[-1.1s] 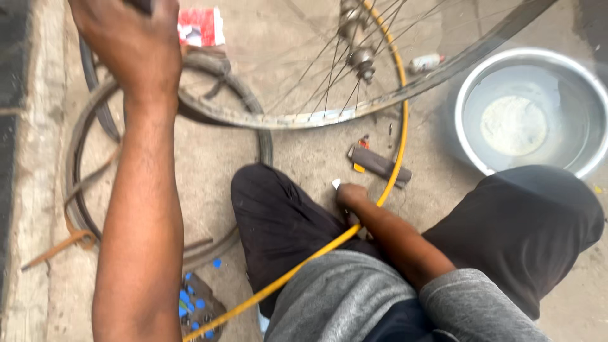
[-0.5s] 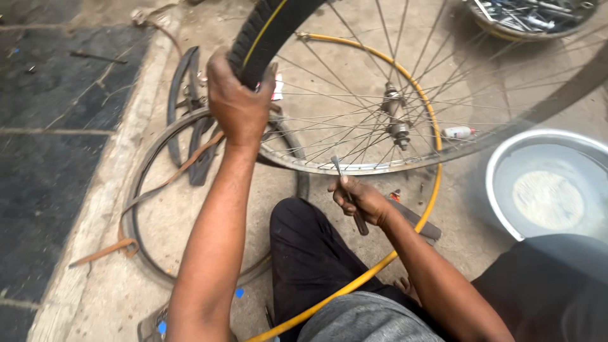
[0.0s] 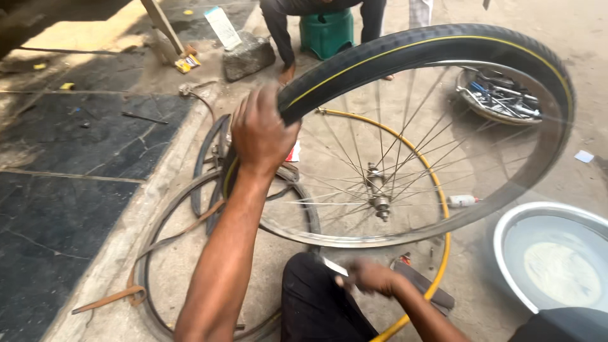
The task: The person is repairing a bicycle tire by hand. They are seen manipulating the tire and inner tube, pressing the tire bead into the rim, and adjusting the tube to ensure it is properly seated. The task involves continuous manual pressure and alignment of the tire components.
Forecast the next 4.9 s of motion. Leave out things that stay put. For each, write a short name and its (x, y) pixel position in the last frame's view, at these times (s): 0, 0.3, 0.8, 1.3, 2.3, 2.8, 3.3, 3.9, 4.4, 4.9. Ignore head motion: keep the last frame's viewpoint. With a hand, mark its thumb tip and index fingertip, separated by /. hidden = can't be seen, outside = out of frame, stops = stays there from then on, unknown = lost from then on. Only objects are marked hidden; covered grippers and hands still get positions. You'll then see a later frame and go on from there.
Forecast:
bicycle wheel with black, yellow-striped tire: (391, 152) (395, 149) (387, 153) (389, 153) (373, 156) (363, 147) (356, 140) (368, 166) (375, 179) (397, 192)
flat screwdriver with brown handle: (346, 274) (378, 145) (349, 125) (336, 125) (388, 146) (581, 273) (534, 216) (345, 150) (341, 158) (290, 156)
left hand: (293, 115)/(270, 87) (312, 98)/(295, 65) (302, 88)/(289, 64) (286, 87)/(273, 69) (281, 99)/(267, 75) unknown
right hand: (336, 279)/(340, 282) (355, 159)/(348, 122) (339, 114)/(336, 85) (325, 109)/(312, 89) (384, 169)/(380, 165) (589, 290)/(590, 289) (550, 216)/(525, 214) (358, 155)/(343, 141) (352, 163)/(332, 148) (268, 127)/(212, 132)

